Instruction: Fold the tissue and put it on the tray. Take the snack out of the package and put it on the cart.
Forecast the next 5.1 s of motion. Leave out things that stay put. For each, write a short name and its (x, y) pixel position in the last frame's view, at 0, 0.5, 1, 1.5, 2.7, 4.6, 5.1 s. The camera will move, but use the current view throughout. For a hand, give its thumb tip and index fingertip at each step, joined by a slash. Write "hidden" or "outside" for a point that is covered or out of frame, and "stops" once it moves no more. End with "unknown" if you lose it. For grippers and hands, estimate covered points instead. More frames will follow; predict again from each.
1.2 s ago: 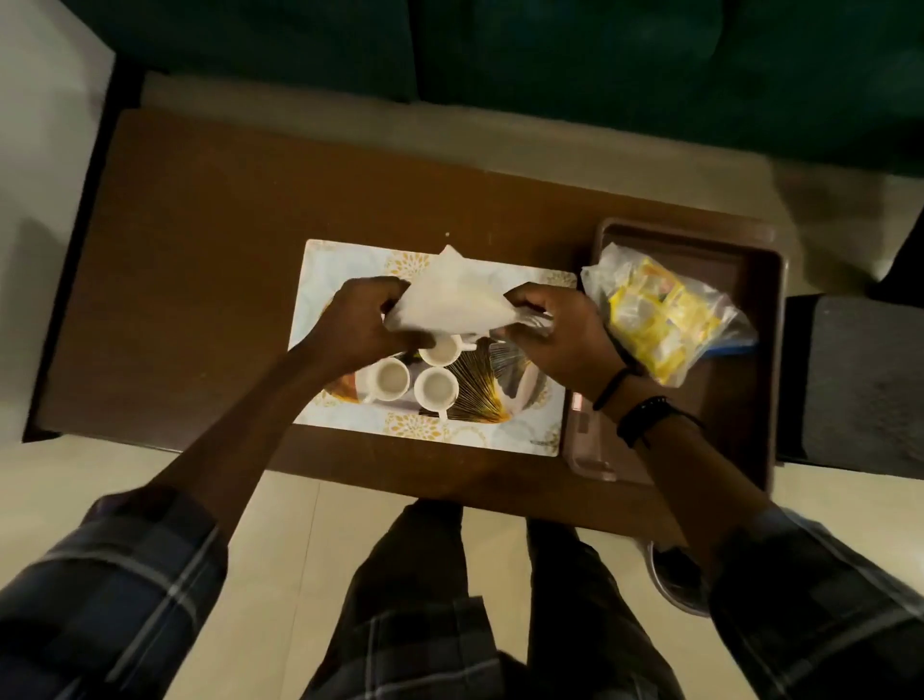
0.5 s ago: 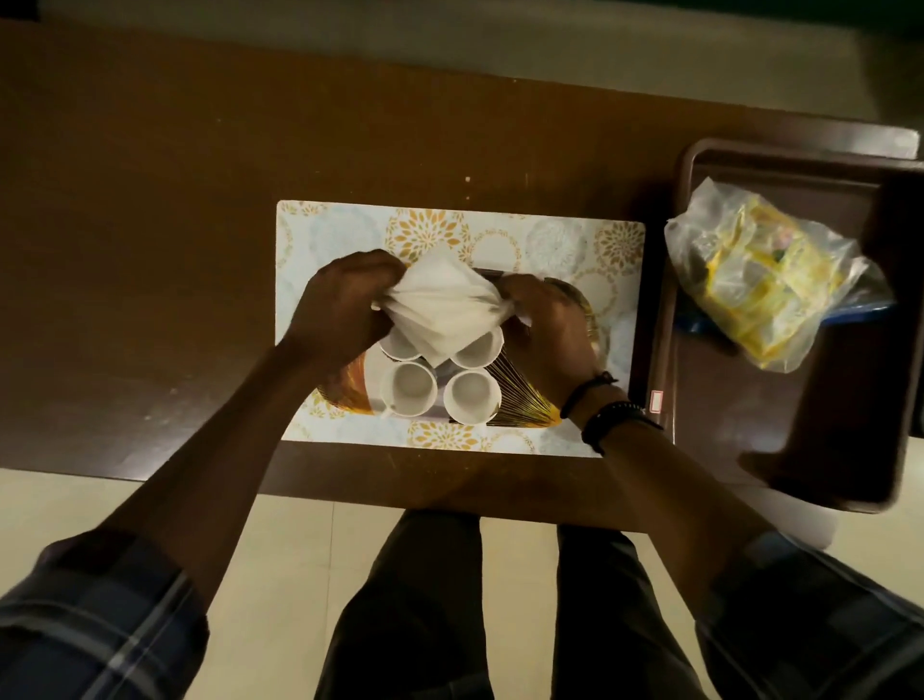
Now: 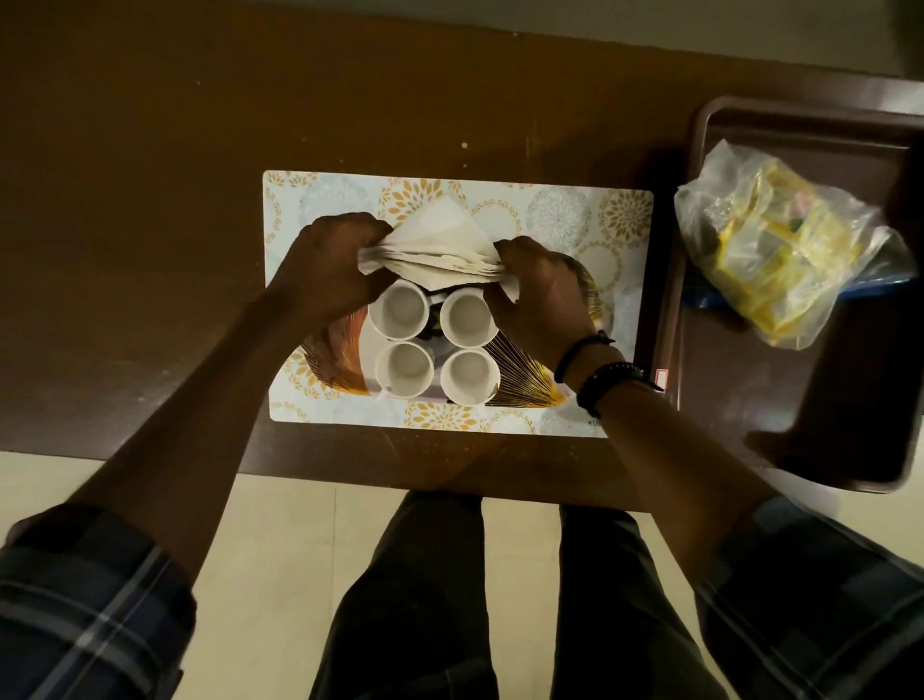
white paper tissues: (437, 248) (445, 262) (458, 259) stops
clear zip bag with blue seal: (783, 242) (783, 242) (783, 242) (796, 222) (885, 307) (891, 389) (883, 388)
yellow snack packets: (781, 248) (781, 248) (781, 248) (791, 223) (834, 324) (770, 354) (801, 353)
left hand: (398, 266)/(392, 248) (405, 273)/(407, 247) (467, 286)/(451, 213) (660, 373)/(650, 314) (902, 462)/(831, 434) (754, 436)/(712, 359) (778, 427)/(725, 357)
right hand: (492, 278)/(493, 259) (503, 280)/(498, 259) (611, 297)/(632, 251) (734, 308)/(736, 271) outside/(894, 343) unknown

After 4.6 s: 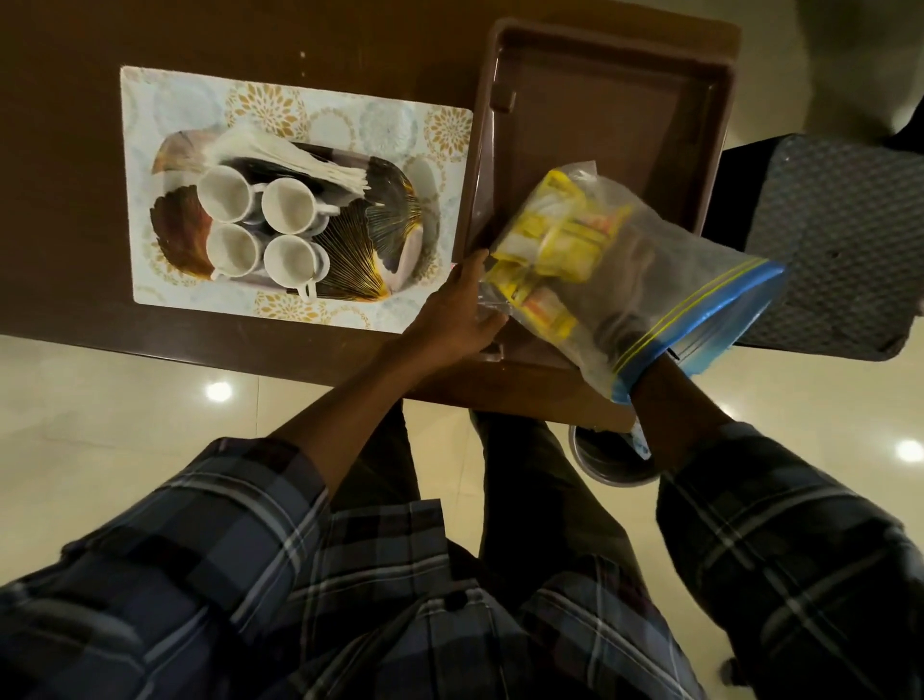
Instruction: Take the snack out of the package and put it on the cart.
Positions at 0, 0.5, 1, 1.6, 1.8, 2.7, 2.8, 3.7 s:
clear zip bag with blue seal: (624, 281) (628, 281) (490, 202) (297, 168) (337, 189) (442, 289) (435, 310) (663, 407)
yellow snack packets: (550, 257) (554, 246) (559, 233) (562, 218) (575, 222) stops
left hand: (505, 315)/(483, 250) (527, 308)/(501, 252) (368, 156)/(386, 175) (190, 187)/(203, 183) (239, 222)/(273, 212) (378, 259)/(398, 216) (395, 287)/(407, 226) (637, 381)/(630, 366)

